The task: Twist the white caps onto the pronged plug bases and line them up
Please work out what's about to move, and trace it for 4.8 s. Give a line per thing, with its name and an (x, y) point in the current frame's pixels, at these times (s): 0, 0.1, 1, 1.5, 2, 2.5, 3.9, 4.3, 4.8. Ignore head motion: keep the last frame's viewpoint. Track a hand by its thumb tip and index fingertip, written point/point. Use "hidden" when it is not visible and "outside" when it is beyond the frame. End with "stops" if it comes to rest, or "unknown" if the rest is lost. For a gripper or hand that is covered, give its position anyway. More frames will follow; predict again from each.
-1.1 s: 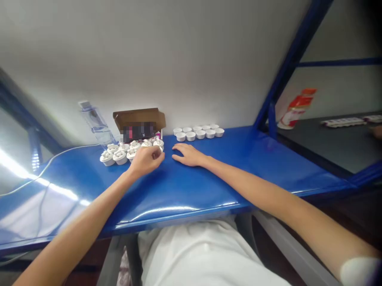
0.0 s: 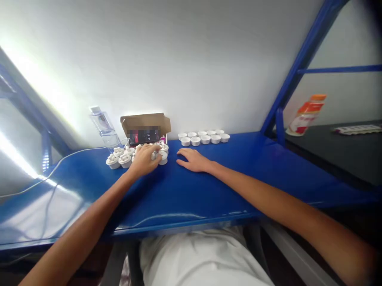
left hand: (161, 155)/(162, 151) (161, 153)/(162, 150) (165, 148)/(163, 146) (166, 146)/(165, 147) (165, 145)/(164, 147) (165, 145)/(165, 148) (177, 158)/(177, 155) (189, 171)/(190, 166) (168, 154)/(167, 152)
right hand: (177, 161)/(175, 155) (177, 161)/(176, 155) (176, 161)/(175, 155) (176, 161)/(175, 155) (177, 161)/(175, 155) (177, 162)/(175, 155) (177, 160)/(176, 153) (190, 145)/(186, 139) (186, 153)/(181, 138)

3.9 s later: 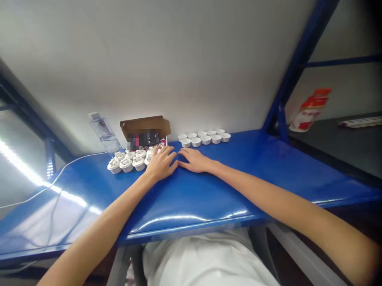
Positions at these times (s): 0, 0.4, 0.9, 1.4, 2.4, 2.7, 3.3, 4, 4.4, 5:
white pronged plug base: (163, 162) (163, 162) (164, 157) (179, 163) (178, 158) (173, 166) (172, 165) (171, 160) (169, 154) (168, 159)
white round cap: (186, 142) (186, 142) (188, 147) (180, 148) (180, 152) (179, 152) (180, 154) (178, 158) (178, 154) (175, 160)
left hand: (177, 160)/(178, 157) (190, 173)/(192, 168) (169, 157)/(168, 154) (180, 163)/(177, 149) (179, 162)/(174, 153) (176, 156)/(172, 149) (180, 169)/(175, 160) (181, 170)/(172, 156) (177, 154)/(172, 154) (171, 148)/(171, 160)
right hand: (179, 162)/(177, 155) (191, 146)/(186, 140) (187, 155)/(182, 139) (179, 148)/(181, 144) (179, 160)/(177, 152) (177, 158)/(177, 151) (177, 158)/(178, 153) (177, 164)/(175, 154) (176, 161)/(174, 151) (176, 167)/(169, 162)

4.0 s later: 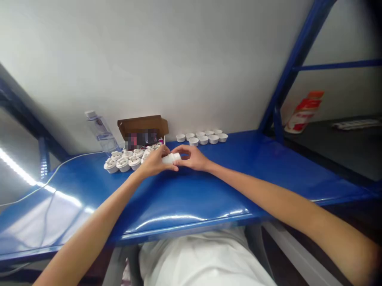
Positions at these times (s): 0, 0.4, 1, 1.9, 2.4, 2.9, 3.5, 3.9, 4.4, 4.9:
white pronged plug base: (168, 160) (167, 154) (166, 159) (172, 150) (172, 157) (170, 152) (170, 152) (174, 152) (168, 151) (166, 152)
white round cap: (176, 158) (176, 154) (172, 160) (178, 150) (180, 157) (176, 152) (176, 152) (182, 151) (176, 150) (174, 152)
left hand: (178, 170)/(170, 156) (175, 153)/(170, 154) (169, 148)/(169, 160) (172, 146)/(172, 151) (177, 153)/(172, 153) (168, 141)/(167, 152) (169, 142)/(168, 153) (180, 155)/(176, 149) (170, 142)/(170, 152) (163, 140)/(164, 152)
right hand: (175, 164)/(172, 154) (174, 161)/(172, 151) (174, 167)/(167, 162) (179, 146)/(179, 155) (180, 146)/(179, 159) (174, 160)/(169, 149) (174, 161)/(172, 151) (181, 143)/(179, 153) (178, 157)/(170, 151) (174, 157)/(171, 148)

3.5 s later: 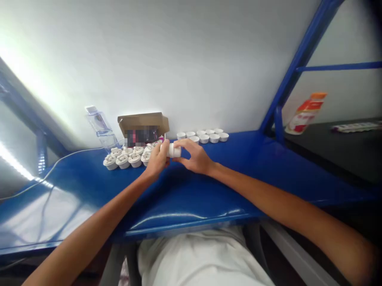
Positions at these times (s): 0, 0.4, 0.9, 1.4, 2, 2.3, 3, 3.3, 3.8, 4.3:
white pronged plug base: (170, 150) (174, 149) (169, 149) (167, 150) (167, 148) (168, 147) (174, 144) (174, 143) (180, 152) (176, 147)
white round cap: (177, 150) (183, 149) (177, 148) (175, 150) (175, 148) (176, 148) (181, 144) (182, 144) (183, 146) (174, 141)
left hand: (170, 140)/(168, 150) (181, 153)/(177, 147) (171, 140)/(170, 149) (164, 137)/(164, 149) (163, 136)/(165, 148) (166, 137)/(166, 148) (173, 142)/(170, 138) (180, 156)/(168, 130) (175, 158)/(178, 155) (181, 172)/(183, 174)
right hand: (174, 159)/(173, 149) (182, 141)/(180, 151) (178, 155)/(170, 149) (174, 154)/(171, 146) (173, 156)/(174, 142) (174, 156)/(175, 142) (183, 139)/(179, 144) (184, 138)/(181, 143) (183, 139)/(182, 140) (181, 144)/(176, 139)

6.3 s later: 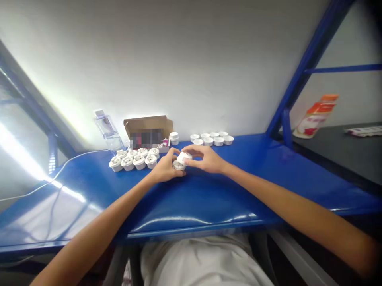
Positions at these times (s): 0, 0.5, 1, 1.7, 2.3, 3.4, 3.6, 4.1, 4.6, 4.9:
white pronged plug base: (179, 165) (179, 163) (178, 159) (177, 159) (177, 160) (179, 161) (180, 164) (182, 166) (178, 151) (173, 147)
white round cap: (184, 158) (187, 157) (193, 148) (186, 157) (185, 159) (188, 160) (187, 161) (188, 161) (178, 146) (173, 141)
left hand: (186, 174)/(182, 156) (189, 171)/(178, 156) (186, 167)/(178, 154) (184, 165)/(178, 154) (185, 167)/(179, 156) (179, 166)/(180, 158) (183, 169)/(179, 161) (185, 169)/(183, 162) (185, 173)/(182, 175) (185, 174)/(182, 174)
right hand: (186, 162)/(182, 153) (191, 161)/(184, 152) (195, 151)/(191, 143) (192, 163)/(187, 153) (191, 165)/(186, 155) (186, 153)/(188, 160) (184, 163)/(185, 157) (185, 157)/(189, 158) (182, 147)/(179, 143) (175, 145)/(173, 139)

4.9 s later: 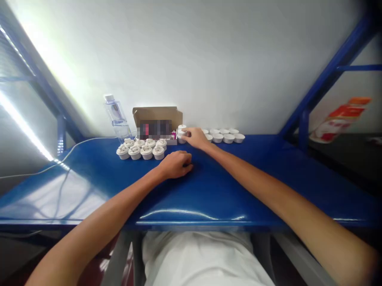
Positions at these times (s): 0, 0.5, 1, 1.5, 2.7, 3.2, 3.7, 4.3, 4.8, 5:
white pronged plug base: (158, 153) (170, 155) (183, 159) (186, 158) (184, 151) (187, 151) (188, 150) (188, 144) stops
white round cap: (208, 137) (205, 140) (202, 159) (199, 145) (195, 149) (198, 150) (198, 150) (200, 145) stops
left hand: (192, 167)/(188, 167) (166, 148)/(164, 144) (186, 161)/(188, 150) (191, 167)/(186, 152) (187, 140)/(188, 153) (189, 143)/(190, 150) (193, 146)/(189, 147) (187, 134)/(187, 147) stops
right hand: (182, 138)/(181, 132) (207, 145)/(203, 139) (201, 150)/(196, 153) (197, 152)/(195, 139) (198, 155)/(190, 153) (194, 160)/(192, 147) (195, 146)/(194, 148) (196, 153)/(195, 143) (197, 155)/(194, 146) (197, 154)/(195, 146)

